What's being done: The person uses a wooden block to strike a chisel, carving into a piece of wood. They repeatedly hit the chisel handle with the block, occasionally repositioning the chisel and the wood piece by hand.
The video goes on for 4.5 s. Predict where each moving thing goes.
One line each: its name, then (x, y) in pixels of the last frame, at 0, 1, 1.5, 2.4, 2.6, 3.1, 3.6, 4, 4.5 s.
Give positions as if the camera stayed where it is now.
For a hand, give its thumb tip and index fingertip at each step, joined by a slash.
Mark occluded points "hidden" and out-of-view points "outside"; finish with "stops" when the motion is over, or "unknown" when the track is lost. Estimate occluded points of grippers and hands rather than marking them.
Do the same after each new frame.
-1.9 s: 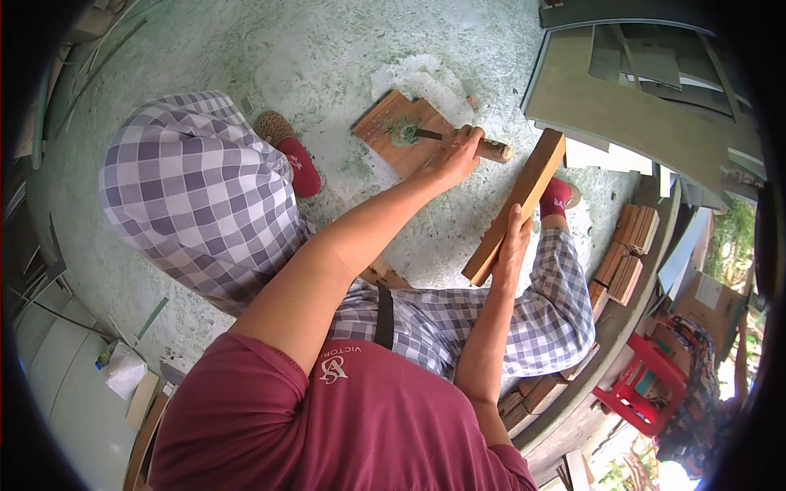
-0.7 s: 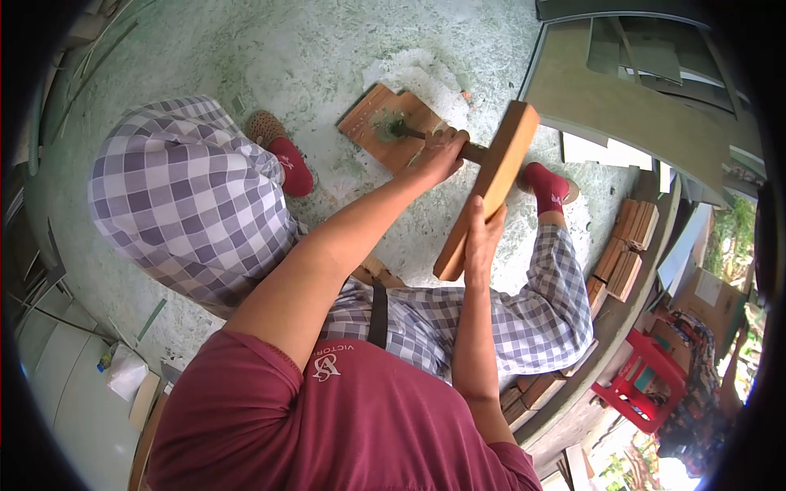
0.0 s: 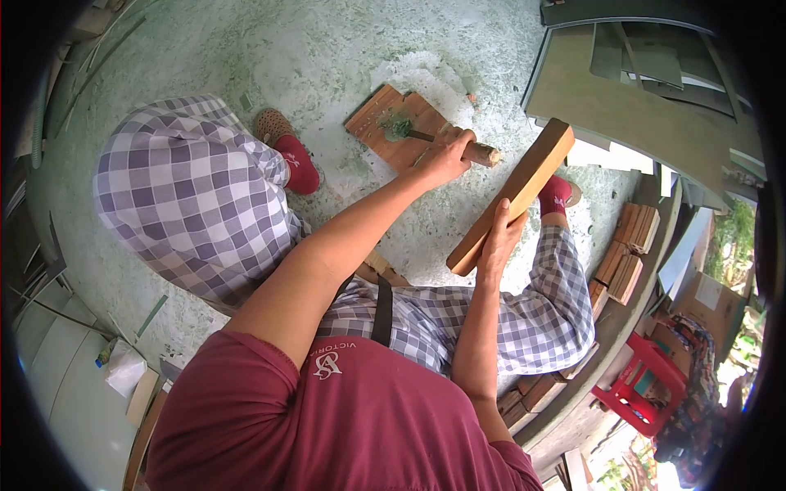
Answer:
wooden-handled chisel: (454, 146) (454, 139) (446, 146) (391, 70) (415, 91) (450, 138) (449, 141) (450, 146) (443, 144)
long wooden striking block: (512, 196) (495, 183) (523, 196) (517, 198) (513, 197) (551, 203) (522, 201) (503, 199) (487, 195)
left hand: (465, 157)/(470, 141) (466, 151)/(467, 134) (459, 158)/(462, 146) (407, 69)/(397, 59) (430, 95)/(423, 82) (466, 150)/(464, 135) (465, 153)/(465, 139) (465, 158)/(466, 144) (459, 159)/(460, 143)
right hand: (508, 200)/(511, 201) (479, 196)/(500, 189) (502, 205)/(512, 202) (520, 202)/(512, 204) (513, 202)/(508, 204) (523, 215)/(539, 212) (483, 203)/(508, 204) (478, 205)/(501, 201) (480, 202)/(487, 202)

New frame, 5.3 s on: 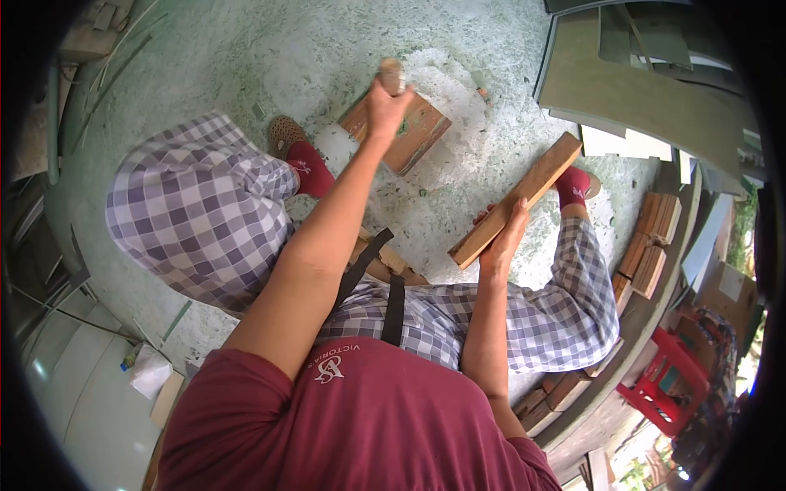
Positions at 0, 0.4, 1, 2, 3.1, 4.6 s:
wooden-handled chisel: (392, 88) (369, 96) hidden (352, 118) (370, 101) (388, 103)
long wooden striking block: (517, 200) (518, 186) (392, 113) (395, 97) (508, 160) (433, 79)
left hand: (414, 88)/(396, 79) (391, 83)/(372, 80) (379, 100)/(358, 90) (363, 102)/(343, 100) (388, 89)/(369, 85) (410, 103)/(396, 89)
right hand: (526, 200)/(512, 201) (519, 190)/(509, 190) (418, 140)/(428, 84) (395, 127)/(417, 91) (498, 176)/(511, 169) (432, 126)/(451, 67)

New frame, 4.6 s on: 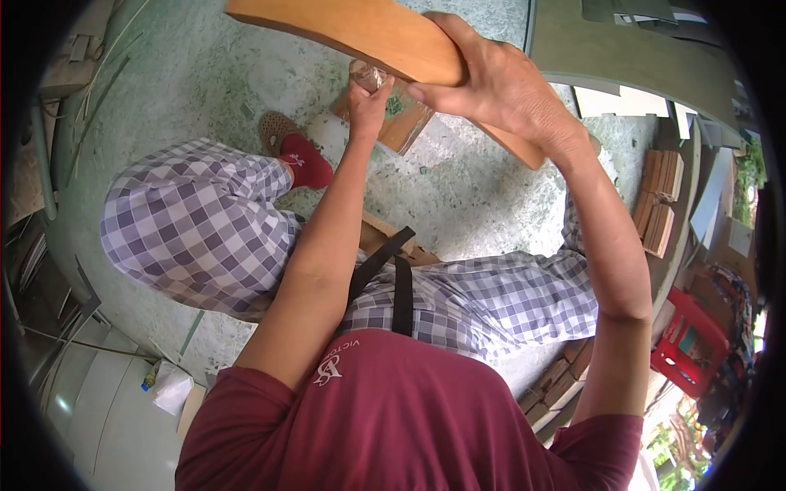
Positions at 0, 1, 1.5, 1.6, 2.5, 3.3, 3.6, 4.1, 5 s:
wooden-handled chisel: (371, 85) (358, 71) (373, 79) (370, 76) (376, 81) (385, 78) (384, 72) (392, 65) (362, 82)
long wooden striking block: (408, 52) (508, 129) (501, 129) (501, 129) (498, 132) (447, 85) (434, 77) (443, 67) (525, 121)
left hand: (393, 82)/(376, 69) (379, 67)/(369, 61) (391, 80)/(388, 70) (391, 80)/(389, 70) (390, 86)/(391, 74) (402, 77)/(400, 66) (407, 78)/(402, 66) (406, 62)/(403, 47) (371, 68)/(347, 72)
right hand: (414, 99)/(427, 37) (506, 147)/(511, 135) (497, 150)/(507, 137) (498, 149)/(508, 136) (494, 151)/(504, 139) (441, 120)/(465, 72) (429, 102)/(455, 52) (429, 77)/(457, 54) (522, 132)/(520, 129)

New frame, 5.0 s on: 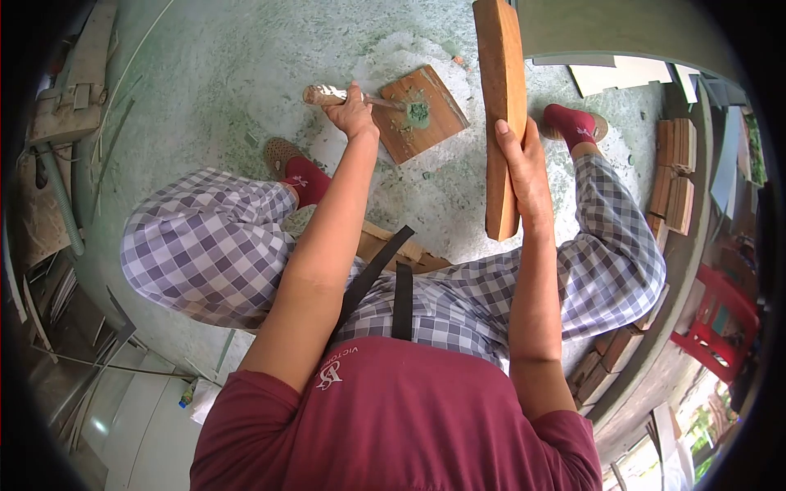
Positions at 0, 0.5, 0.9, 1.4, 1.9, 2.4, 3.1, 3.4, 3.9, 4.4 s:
wooden-handled chisel: (350, 98) (360, 102) (378, 107) (382, 114) (359, 133) (368, 108) (386, 105) (396, 104) (359, 105) (374, 104)
long wooden striking block: (505, 110) (474, 112) (349, 189) (367, 168) (392, 147) (380, 162) (399, 139) (392, 136) (443, 116) (509, 121)
left hand: (355, 84)/(335, 91) (370, 92)/(344, 93) (390, 101)/(360, 99) (404, 111)/(391, 117) (368, 103)/(367, 98) (389, 102)/(373, 105) (397, 104)/(401, 108) (415, 102)/(398, 105) (379, 98)/(355, 92) (394, 101)/(377, 98)
right hand: (498, 123)/(505, 120) (462, 136)/(488, 115) (378, 231)/(384, 150) (386, 213)/(407, 148) (395, 192)/(422, 146) (386, 206)/(406, 155) (392, 187)/(424, 143) (387, 187)/(419, 142) (424, 146)/(456, 120) (494, 138)/(515, 110)

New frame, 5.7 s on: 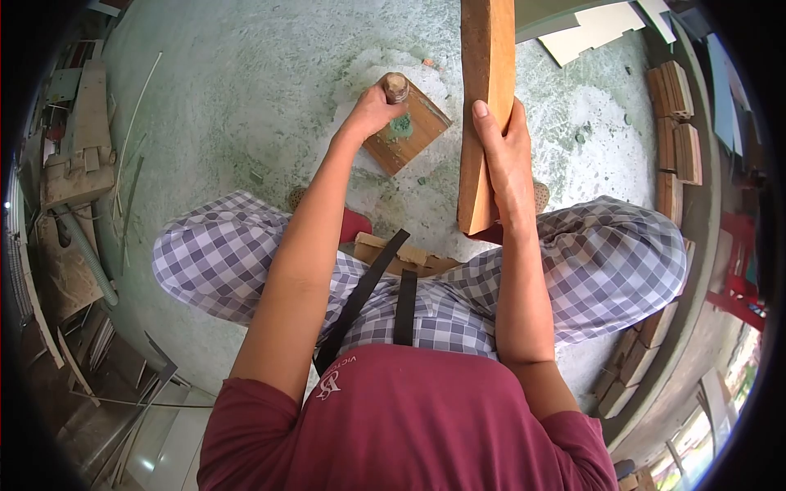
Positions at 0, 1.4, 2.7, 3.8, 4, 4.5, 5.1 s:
wooden-handled chisel: (397, 96) (393, 100) (415, 88) (389, 97) (397, 99) (409, 105) (413, 108)
long wooden striking block: (488, 96) (429, 94) (466, 85) (457, 88) (451, 88) (446, 114) (455, 97)
left hand: (400, 106)/(402, 91) (416, 88)/(404, 75) (427, 96)/(421, 78) (409, 105)/(394, 91) (413, 109)/(403, 94) (420, 118)/(413, 96) (424, 120)/(419, 98)
right hand: (477, 101)/(494, 94) (412, 117)/(446, 81) (439, 106)/(479, 72) (441, 101)/(474, 81) (437, 107)/(473, 80) (438, 136)/(472, 101) (436, 136)/(469, 92)

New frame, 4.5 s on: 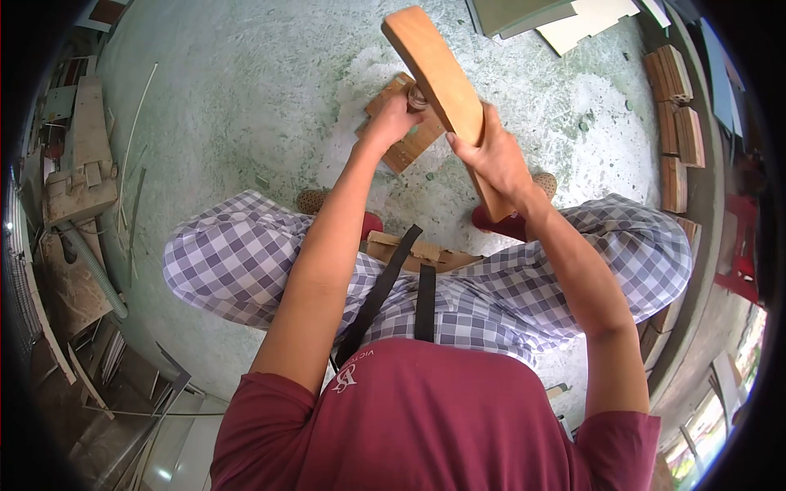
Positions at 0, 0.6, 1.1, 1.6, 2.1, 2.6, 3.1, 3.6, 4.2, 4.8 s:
wooden-handled chisel: (415, 101) (421, 104) (439, 125) (382, 99) (370, 104) (375, 119) (376, 110) (348, 136) (353, 124) (363, 121)
long wooden striking block: (456, 108) (465, 91) (476, 92) (481, 58) (475, 62) (410, 114) (409, 92) (446, 79) (439, 75) (417, 83)
left hand: (428, 113)/(419, 92) (432, 115)/(425, 93) (451, 136)/(456, 120) (396, 99)/(380, 90) (385, 101)/(376, 96) (394, 110)/(377, 98) (393, 109)/(377, 98) (358, 126)/(355, 124) (365, 116)/(360, 116) (381, 116)/(363, 116)
right hand: (450, 130)/(480, 95) (449, 130)/(478, 85) (468, 122)/(497, 89) (464, 85)/(498, 54) (456, 89)/(491, 58) (419, 147)/(436, 92) (409, 137)/(422, 75) (431, 113)/(463, 72) (421, 100)/(451, 56) (402, 121)/(430, 64)

